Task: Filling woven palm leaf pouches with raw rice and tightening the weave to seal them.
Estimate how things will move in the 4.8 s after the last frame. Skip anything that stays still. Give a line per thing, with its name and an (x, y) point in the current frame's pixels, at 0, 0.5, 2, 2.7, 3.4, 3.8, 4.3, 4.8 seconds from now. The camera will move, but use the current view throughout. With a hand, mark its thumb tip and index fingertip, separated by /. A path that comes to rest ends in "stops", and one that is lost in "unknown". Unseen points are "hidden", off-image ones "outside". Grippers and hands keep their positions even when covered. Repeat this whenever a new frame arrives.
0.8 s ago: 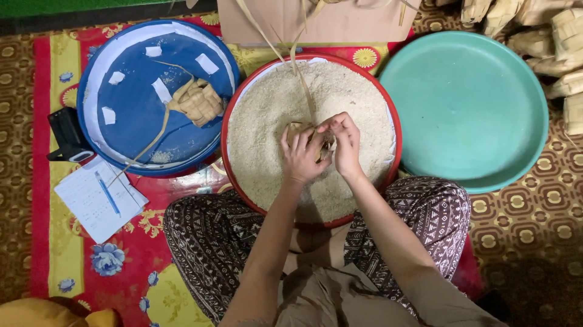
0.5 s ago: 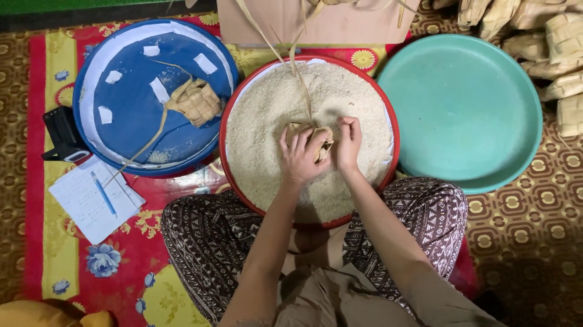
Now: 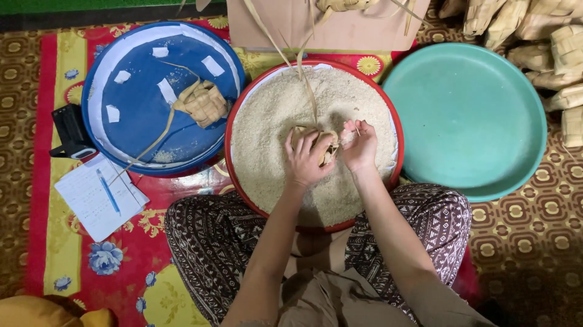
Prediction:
right hand: (363, 120)/(359, 122) (345, 120)/(339, 123) (355, 125)/(347, 128) (340, 123)/(334, 127) (364, 114)/(356, 117) (339, 120)/(337, 116) (360, 123)/(355, 126) (342, 120)/(333, 127)

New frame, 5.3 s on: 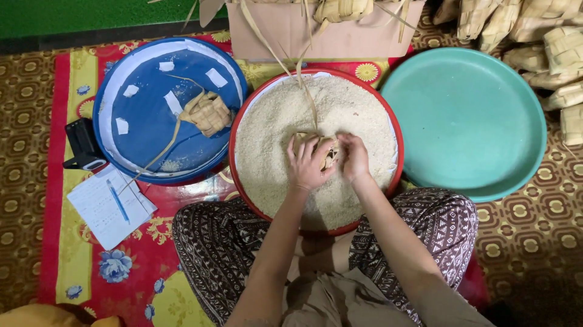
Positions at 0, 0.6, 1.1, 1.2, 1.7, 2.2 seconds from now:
woven palm leaf pouch: (316, 153) (308, 151) (300, 158) stops
left hand: (336, 159)/(333, 140) (325, 133)/(319, 122) (296, 102)/(316, 99) (308, 99)/(318, 93) (310, 107)/(320, 90) (359, 160)/(365, 142)
right hand: (348, 132)/(341, 132) (323, 132)/(325, 122) (306, 124)/(296, 108) (308, 118)/(297, 101) (312, 142)/(302, 120) (392, 113)/(375, 107)

